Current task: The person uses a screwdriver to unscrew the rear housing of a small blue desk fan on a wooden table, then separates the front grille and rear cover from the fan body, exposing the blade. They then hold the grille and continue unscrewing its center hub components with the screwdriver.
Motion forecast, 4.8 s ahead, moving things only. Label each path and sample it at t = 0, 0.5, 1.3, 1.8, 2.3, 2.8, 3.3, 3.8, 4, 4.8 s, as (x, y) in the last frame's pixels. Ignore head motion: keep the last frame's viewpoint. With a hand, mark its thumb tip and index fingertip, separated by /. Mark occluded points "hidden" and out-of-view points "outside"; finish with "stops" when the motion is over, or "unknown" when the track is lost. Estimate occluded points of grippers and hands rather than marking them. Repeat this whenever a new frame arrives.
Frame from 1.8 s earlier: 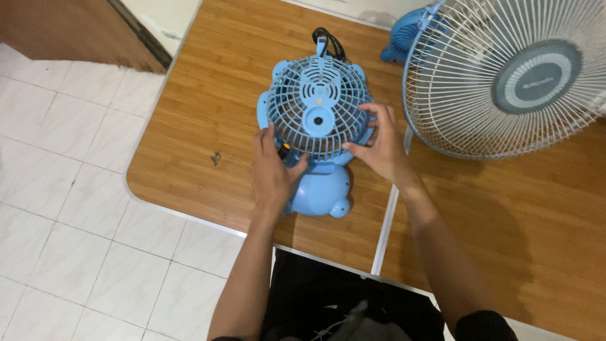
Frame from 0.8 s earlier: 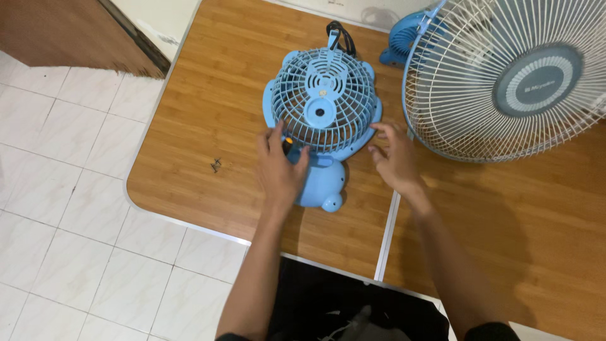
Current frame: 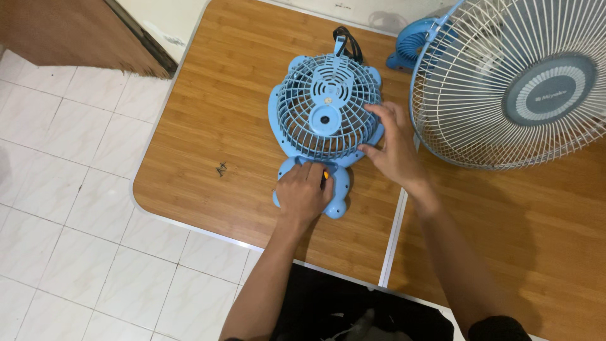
small blue bear-shaped desk fan: (323, 128) (319, 130) (310, 134) (309, 133) (311, 137) (313, 137) (311, 137) (316, 139) (321, 135) (324, 133)
black and orange screwdriver: (324, 177) (314, 179) (285, 168) (295, 169) (283, 168) (284, 168) (284, 166) (283, 161) (286, 150) (293, 155)
left hand: (327, 173)/(322, 172) (319, 176)/(311, 176) (292, 166)/(286, 160) (317, 172)/(290, 150) (303, 173)/(283, 152) (295, 170)/(280, 145) (293, 171)/(278, 142) (289, 167)/(280, 138) (289, 155)/(285, 127) (323, 181)/(286, 128)
right hand: (356, 149)/(365, 108) (352, 157)/(361, 107) (384, 146)/(365, 127) (352, 159)/(356, 112) (340, 171)/(359, 129) (382, 133)/(378, 127) (359, 135)/(358, 117) (362, 150)/(364, 132) (363, 156)/(368, 136) (356, 186)/(373, 116)

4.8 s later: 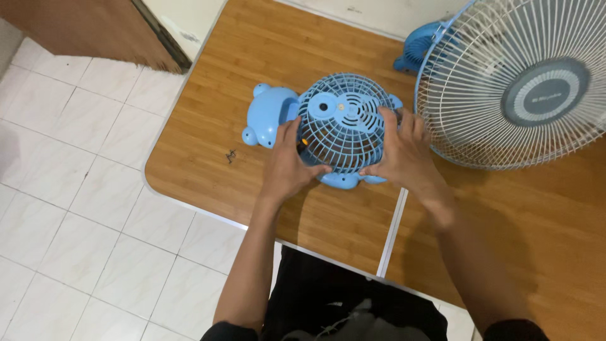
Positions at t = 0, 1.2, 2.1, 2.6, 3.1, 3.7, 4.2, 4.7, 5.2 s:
black and orange screwdriver: (302, 144) (304, 157) (278, 148) (321, 156) (347, 164) (339, 183) (339, 181) (336, 183) (332, 181)
left hand: (329, 171)/(296, 118) (309, 172)/(306, 127) (287, 155)/(290, 138) (338, 169)/(332, 136) (342, 177)/(356, 141) (329, 179)/(347, 153) (335, 185)/(347, 152) stops
right hand: (361, 179)/(382, 110) (369, 185)/(389, 121) (331, 112)/(336, 87) (368, 127)/(369, 106) (396, 174)/(410, 131) (407, 157)/(403, 143) (406, 154)/(406, 142) (414, 153)/(407, 142) (406, 153)/(406, 138)

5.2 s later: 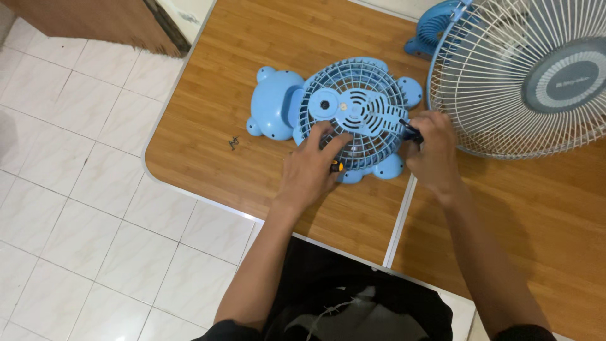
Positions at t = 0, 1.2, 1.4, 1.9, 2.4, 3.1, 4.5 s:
small blue bear-shaped desk fan: (339, 116) (338, 111) (343, 110) (351, 110) (355, 108) (367, 93) (406, 79)
black and orange screwdriver: (335, 168) (282, 165) (273, 162) (256, 158) (249, 152) (237, 144) (237, 144)
left hand: (339, 176)/(350, 139) (293, 170)/(286, 154) (282, 168)/(275, 155) (271, 167)/(264, 152) (253, 139)/(230, 122) (300, 119)/(292, 93) (379, 132)/(340, 72)
right hand: (412, 140)/(412, 125) (327, 147)/(321, 129) (288, 152)/(277, 131) (274, 138)/(274, 101) (274, 136)/(266, 95) (298, 122)/(303, 66) (385, 116)/(439, 55)

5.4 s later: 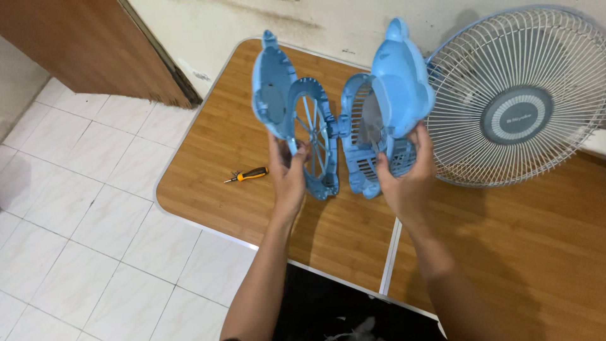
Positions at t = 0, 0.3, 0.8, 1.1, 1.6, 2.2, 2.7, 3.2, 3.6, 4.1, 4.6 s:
blue bear-shaped spoked front grille: (301, 123) (288, 132) (282, 146) (278, 143) (275, 133) (277, 131) (277, 132) (276, 132) (274, 134) (278, 139) (275, 145)
black and orange screwdriver: (247, 175) (247, 175) (247, 175) (247, 175) hidden hidden (227, 163) (217, 171) (229, 179) (240, 175) (289, 168)
left hand: (300, 148)/(273, 119) (276, 152)/(265, 132) (259, 160)/(253, 143) (256, 157)/(247, 142) (231, 154)/(240, 147) (260, 177)/(252, 166) (236, 174)/(230, 163) (227, 176)/(219, 168) (240, 183)/(235, 172) (253, 180)/(248, 170) (301, 180)/(297, 161)
right hand: (379, 155)/(418, 118) (373, 160)/(398, 140) (314, 191)/(310, 168) (308, 191)/(305, 173) (309, 176)/(303, 172) (313, 170)/(308, 171) (316, 171)/(309, 171) (315, 166)/(308, 167) (311, 169)/(306, 167) (313, 173)/(309, 171) (326, 188)/(317, 174)

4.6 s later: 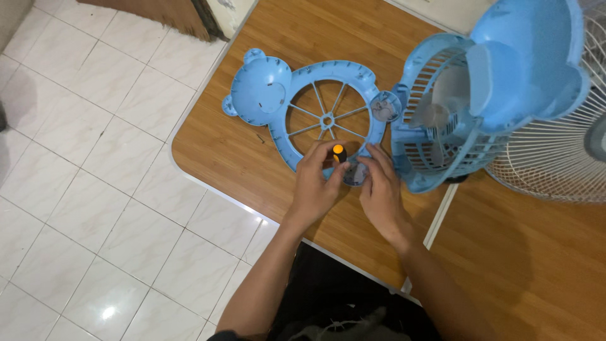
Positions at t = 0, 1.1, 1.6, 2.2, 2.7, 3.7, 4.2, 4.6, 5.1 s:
black and orange screwdriver: (339, 154) (359, 167) (362, 168) (369, 166) (368, 167) (367, 161) (367, 163) (365, 166) (372, 166)
left hand: (346, 164)/(344, 141) (356, 170)/(362, 151) (359, 174)/(364, 157) (366, 170)/(374, 145) (366, 167)/(370, 153) (359, 161)/(372, 150) (357, 165)/(373, 151) (369, 167)/(357, 159) (362, 163)/(378, 146)
right hand: (368, 173)/(360, 156) (356, 192)/(360, 169) (358, 181)/(366, 165) (358, 172)/(363, 165) (360, 172)/(361, 167) (365, 168)/(358, 159) (357, 170)/(363, 157) (357, 171)/(361, 161) (363, 169)/(360, 160)

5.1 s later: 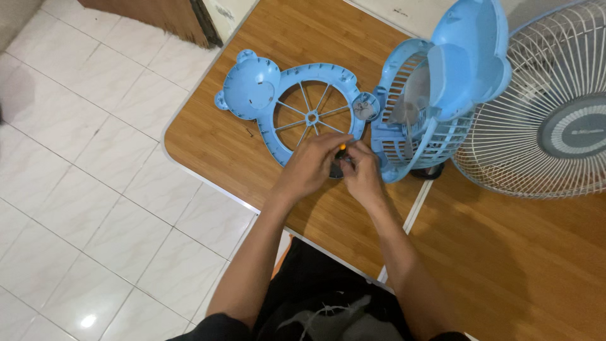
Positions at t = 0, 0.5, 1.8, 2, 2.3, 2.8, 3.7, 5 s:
left hand: (337, 151)/(351, 135) (342, 154)/(338, 144) (342, 157)/(343, 145) (351, 160)/(334, 150) (341, 149)/(346, 132) (347, 159)/(333, 148) (350, 156)/(345, 131) (336, 154)/(333, 137)

